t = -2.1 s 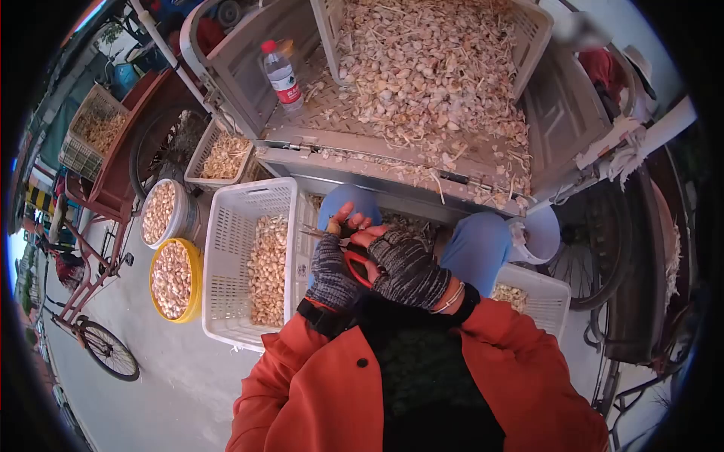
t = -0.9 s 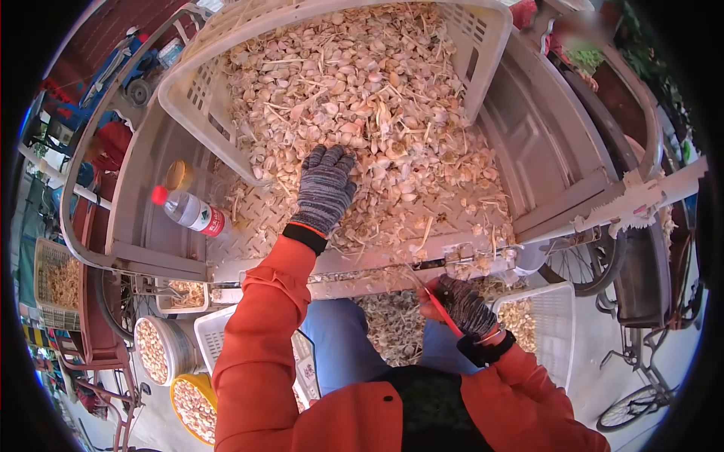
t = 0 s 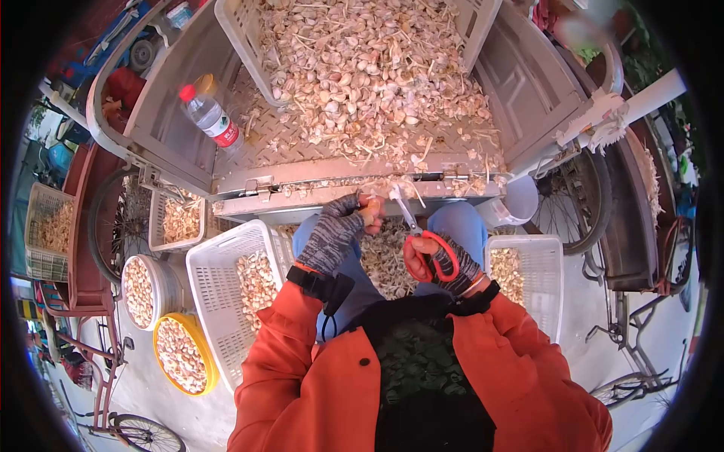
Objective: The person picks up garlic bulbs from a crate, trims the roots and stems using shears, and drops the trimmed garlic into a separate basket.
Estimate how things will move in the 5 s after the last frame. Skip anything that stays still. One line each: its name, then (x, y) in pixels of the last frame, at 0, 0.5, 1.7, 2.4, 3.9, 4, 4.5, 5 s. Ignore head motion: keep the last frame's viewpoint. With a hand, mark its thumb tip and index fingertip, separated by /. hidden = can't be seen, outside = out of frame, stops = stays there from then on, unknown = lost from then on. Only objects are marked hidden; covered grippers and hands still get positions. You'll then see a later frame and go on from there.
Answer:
red-handled shears: (419, 235) (385, 188) (436, 176) (408, 195) (402, 247) (400, 239) (360, 141) (355, 124)
handful of garlic cloves: (372, 208) (314, 106) (416, 184) (379, 195) (362, 231) (299, 237) hidden hidden
left hand: (372, 214)/(374, 206) (320, 118)/(315, 105) (415, 193)/(413, 179) (369, 191)/(370, 175) (365, 235)/(366, 234) (302, 235)/(303, 231) (292, 190)/(290, 173) (325, 150)/(326, 131)
right hand: (416, 239)/(415, 264) (379, 193)/(381, 211) (431, 189)/(439, 165) (391, 215)/(393, 197) (400, 248)/(401, 229) (401, 240)/(400, 220) (368, 149)/(365, 130) (358, 130)/(360, 115)

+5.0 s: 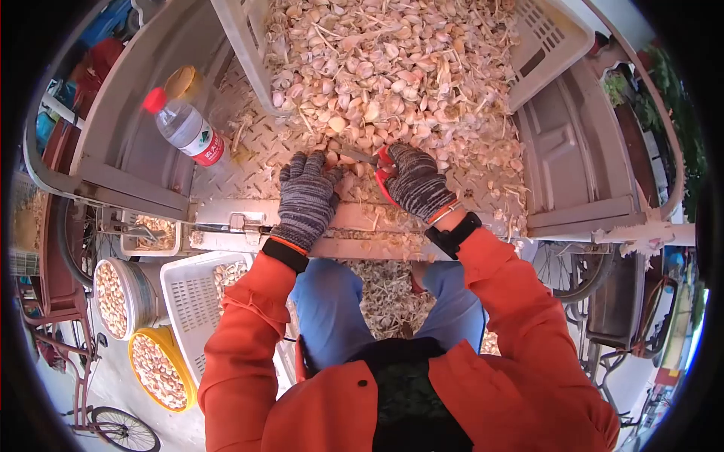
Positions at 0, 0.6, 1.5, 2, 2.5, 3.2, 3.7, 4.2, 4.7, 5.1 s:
red-handled shears: (378, 165) (431, 158) (561, 269) (465, 243) (440, 220) (387, 166) (420, 159) (446, 163) (406, 157) (395, 141)
handful of garlic cloves: hidden hidden hidden hidden hidden (336, 191) (370, 180) (387, 226) (378, 164) (365, 177)
left hand: (335, 193)/(339, 167) (325, 216)/(324, 190) (366, 255)/(365, 238) (334, 212)/(326, 185) (358, 261)/(360, 240) (336, 186)/(339, 181) (372, 181)/(364, 171) (379, 212)/(388, 209) (377, 164)/(369, 155) (363, 165)/(370, 160)
right hand: (381, 175)/(386, 154) (421, 172)/(426, 157) (561, 259)/(564, 256) (469, 249)/(480, 231) (446, 212)/(460, 207) (388, 176)/(395, 164) (407, 169)/(406, 162) (430, 180)/(434, 164) (413, 171)/(419, 153) (392, 154)/(399, 139)

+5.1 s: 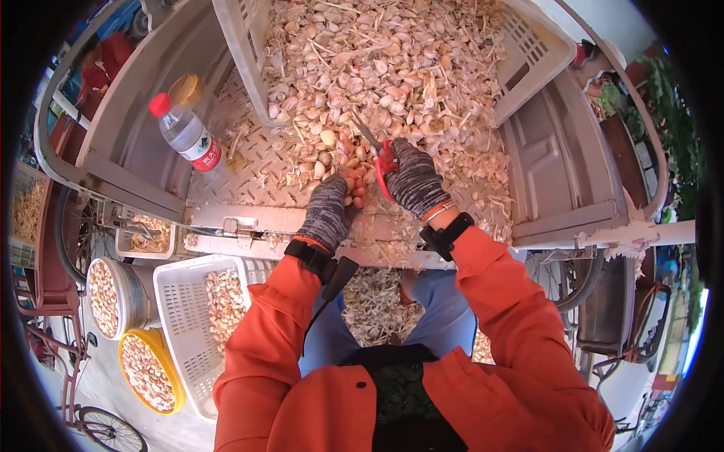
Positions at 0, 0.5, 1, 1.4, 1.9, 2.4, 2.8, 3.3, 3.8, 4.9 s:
red-handled shears: (381, 153) (361, 158) (396, 207) (432, 239) (405, 262) (411, 167) (411, 153) (388, 247) (408, 260) (426, 179)
handful of garlic cloves: (353, 186) (341, 186) (374, 239) (362, 268) (360, 254) (334, 238) (357, 214) (372, 271) (354, 270) (380, 215)
left hand: (351, 175)/(358, 171) (347, 185)/(351, 183) (377, 236)/(385, 230) (362, 269)/(370, 249) (360, 256)/(362, 241) (327, 218)/(336, 221) (357, 195)/(367, 192) (359, 243)/(374, 239) (351, 258)/(359, 243) (372, 196)/(385, 200)
right hand: (378, 165)/(385, 151) (365, 164)/(374, 148) (388, 218)/(394, 198) (410, 274)/(412, 253) (394, 288)/(410, 263) (404, 181)/(418, 166) (403, 167)/(404, 155) (393, 258)/(396, 229) (411, 276)/(414, 253) (418, 193)/(415, 170)

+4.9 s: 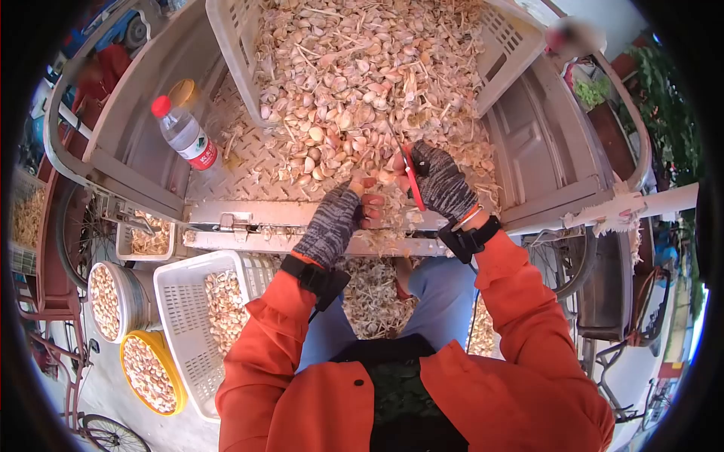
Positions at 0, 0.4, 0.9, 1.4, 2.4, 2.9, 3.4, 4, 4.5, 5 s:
red-handled shears: (407, 165) (430, 222) (414, 255) (381, 173) (421, 211) (419, 244) (393, 169) (351, 157) (381, 196) (354, 156)
handful of garlic cloves: (365, 201) (377, 221) (368, 231) (350, 173) (381, 240) (374, 242) (360, 216) (343, 209) (363, 227) (326, 233)
left hand: (357, 183)/(370, 187) (375, 226)/(374, 202) (370, 235)/(363, 217) (357, 182)/(349, 170) (385, 216)/(390, 210) (379, 239)/(380, 223) (360, 198)/(368, 194) (337, 188)/(346, 185) (357, 201)/(365, 198) (324, 219)/(333, 211)
right hand: (400, 178)/(397, 158) (414, 251)/(435, 221) (408, 262)/(414, 249) (389, 177)/(388, 164) (410, 228)/(428, 200) (422, 257)/(431, 239) (401, 173)/(406, 163) (355, 164)/(360, 151) (375, 197)/(377, 176) (359, 156)/(360, 150)

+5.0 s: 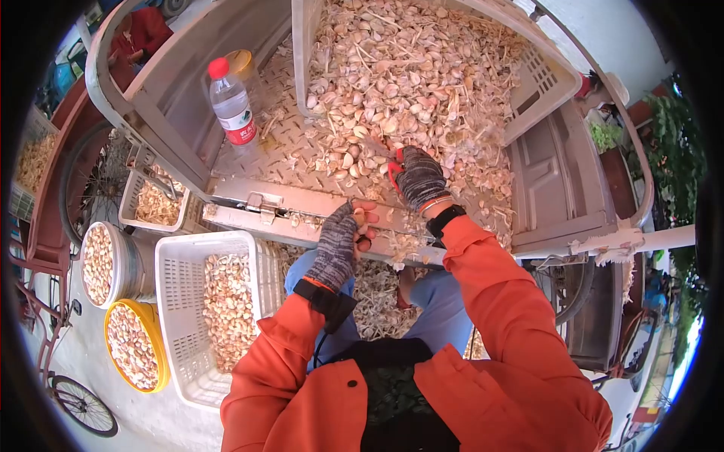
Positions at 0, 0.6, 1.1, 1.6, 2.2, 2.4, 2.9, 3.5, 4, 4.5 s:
red-handled shears: (391, 160) (394, 167) (415, 168) (399, 184) (368, 271) (368, 264) (375, 263) (376, 277) (400, 158) (430, 157)
handful of garlic cloves: (362, 227) (368, 207) (391, 193) (377, 223) (322, 285) (328, 284) (333, 285) (327, 294) hidden hidden
left hand: (363, 213)/(370, 208) (370, 192)/(376, 191) (390, 174)/(395, 177) (383, 206)/(385, 198) (308, 257)/(317, 260) (309, 258)/(319, 261) (316, 263)/(325, 250) (309, 270)/(315, 261) (226, 295)/(205, 277) (374, 171)/(380, 147)
right hand: (397, 162)/(397, 156) (399, 173)/(407, 164) (417, 175)/(418, 158) (399, 194)/(406, 177) (375, 280)/(378, 254) (378, 274)/(380, 251) (387, 273)/(389, 247) (377, 282)/(379, 263) (402, 166)/(405, 157) (428, 163)/(435, 150)

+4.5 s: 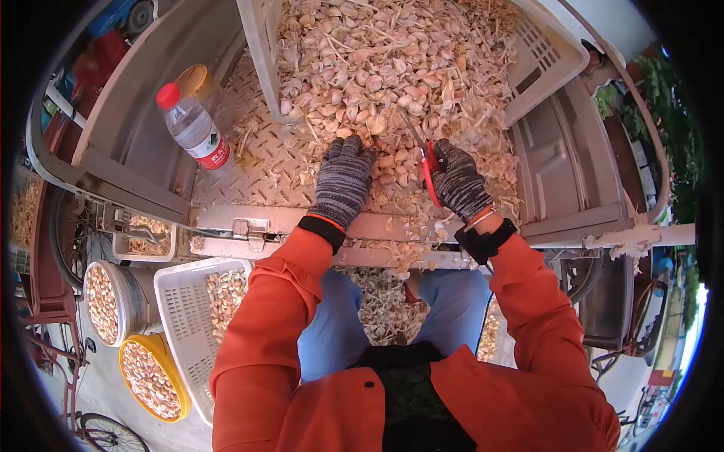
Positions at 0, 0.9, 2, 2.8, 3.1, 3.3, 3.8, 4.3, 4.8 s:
red-handled shears: (427, 156) (425, 161) (425, 303) (436, 273) (434, 240) (434, 238) (413, 280) (434, 261) (448, 202)
handful of garlic cloves: hidden hidden (364, 287) (352, 299) (362, 272) (367, 257) (372, 286) (358, 254) (381, 256)
left hand: (365, 178)/(369, 150) (371, 178)/(373, 158) (379, 291)/(370, 274) (358, 295)/(357, 281) (391, 269)/(385, 245) (378, 258)/(376, 241) (372, 281)/(377, 268) (349, 239)/(360, 231) (391, 192)/(395, 175)
right hand: (425, 163)/(431, 147) (426, 170)/(430, 154) (414, 326)/(432, 298) (424, 280)/(433, 270) (439, 247)/(440, 235) (432, 245)/(436, 231) (414, 292)/(420, 265) (433, 274)/(433, 254) (451, 213)/(457, 203)

